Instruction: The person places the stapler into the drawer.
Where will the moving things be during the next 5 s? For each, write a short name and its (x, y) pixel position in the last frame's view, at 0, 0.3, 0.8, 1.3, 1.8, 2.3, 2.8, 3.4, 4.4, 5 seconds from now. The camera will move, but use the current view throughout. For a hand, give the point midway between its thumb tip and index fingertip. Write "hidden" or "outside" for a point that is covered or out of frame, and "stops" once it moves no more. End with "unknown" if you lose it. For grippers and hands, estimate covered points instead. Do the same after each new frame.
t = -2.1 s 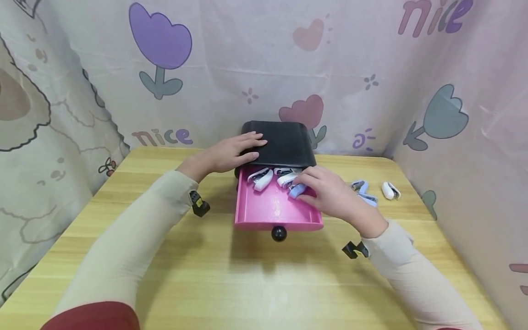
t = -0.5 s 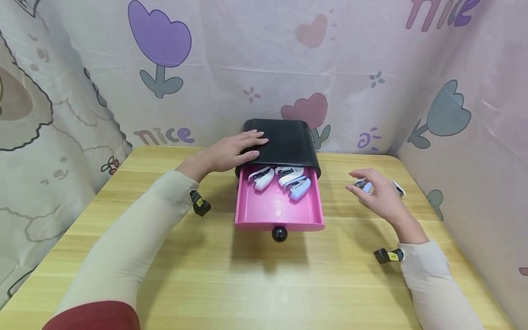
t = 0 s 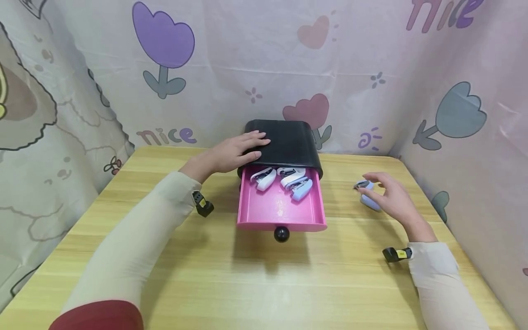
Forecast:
light blue mini stapler: (370, 202) (370, 202) (371, 203) (372, 202) (372, 201) (369, 192) (354, 181) (322, 185) (274, 193) (270, 190)
right hand: (359, 184) (365, 188) (368, 195) (366, 200) (366, 203) (363, 192) (347, 182) (315, 187) (265, 196) (262, 192)

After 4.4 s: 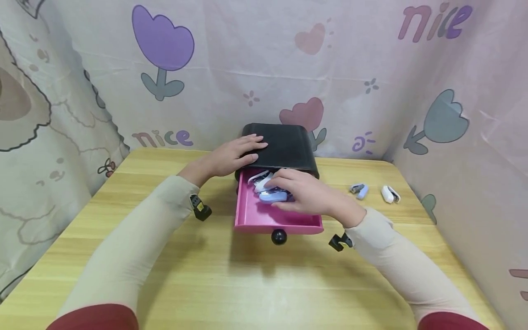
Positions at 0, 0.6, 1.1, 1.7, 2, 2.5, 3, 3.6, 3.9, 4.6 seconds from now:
right hand: (265, 198) (262, 194) (262, 191) (266, 191) (270, 191) (281, 188) (316, 177) (347, 176) (352, 179) (353, 187)

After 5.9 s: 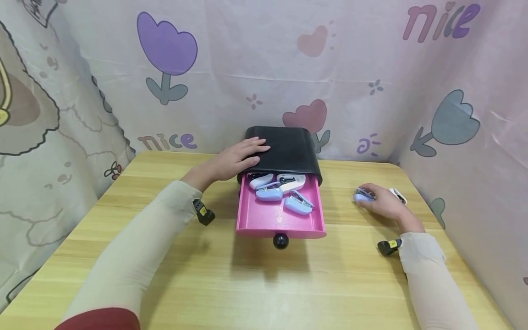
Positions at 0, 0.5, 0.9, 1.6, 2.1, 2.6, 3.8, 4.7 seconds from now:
light blue mini stapler: (364, 196) (364, 186) (359, 180) (344, 185) (325, 199) (307, 213) (302, 213) (303, 214)
right hand: (355, 194) (355, 182) (350, 177) (335, 186) (316, 202) (294, 215) (293, 220) (308, 210)

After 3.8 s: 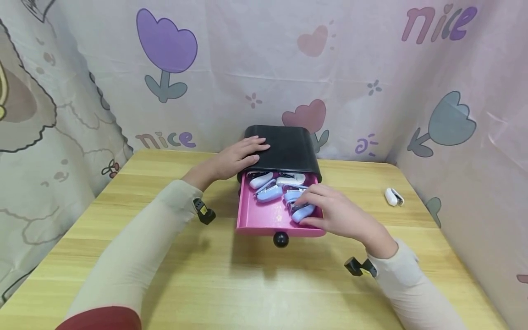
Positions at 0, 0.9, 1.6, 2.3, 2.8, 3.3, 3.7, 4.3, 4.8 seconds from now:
white mini stapler: (394, 197) (394, 197) (394, 197) (394, 197) (394, 197) (394, 197) (394, 196) (389, 190) (380, 180)
right hand: (294, 218) (308, 209) (341, 189) (367, 180) (383, 184) (389, 192) (388, 195) (382, 189) (374, 179)

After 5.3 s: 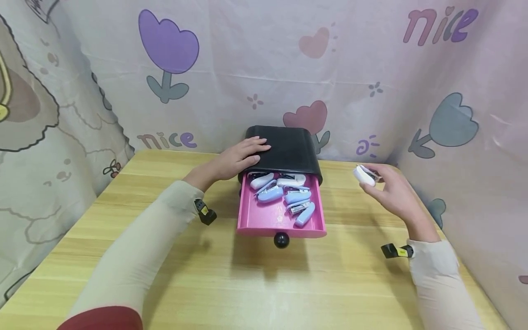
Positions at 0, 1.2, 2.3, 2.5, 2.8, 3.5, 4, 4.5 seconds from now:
white mini stapler: (365, 176) (311, 193) (271, 208) stops
right hand: (360, 176) (303, 195) (264, 211) (264, 213) (268, 213) (286, 229) (293, 257) (287, 262)

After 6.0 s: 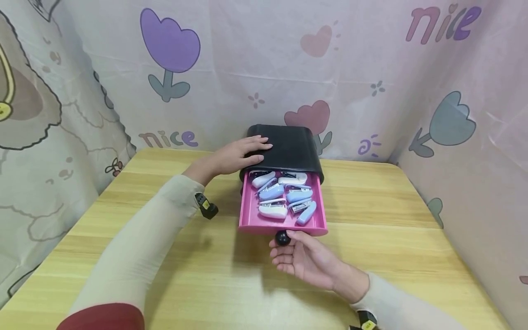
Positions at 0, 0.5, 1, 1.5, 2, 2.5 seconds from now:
pink drawer with black knob: (283, 209) (284, 205) (283, 195) (281, 186) (281, 180) (282, 178)
right hand: (275, 240) (277, 235) (276, 218) (274, 204) (274, 189) (273, 183)

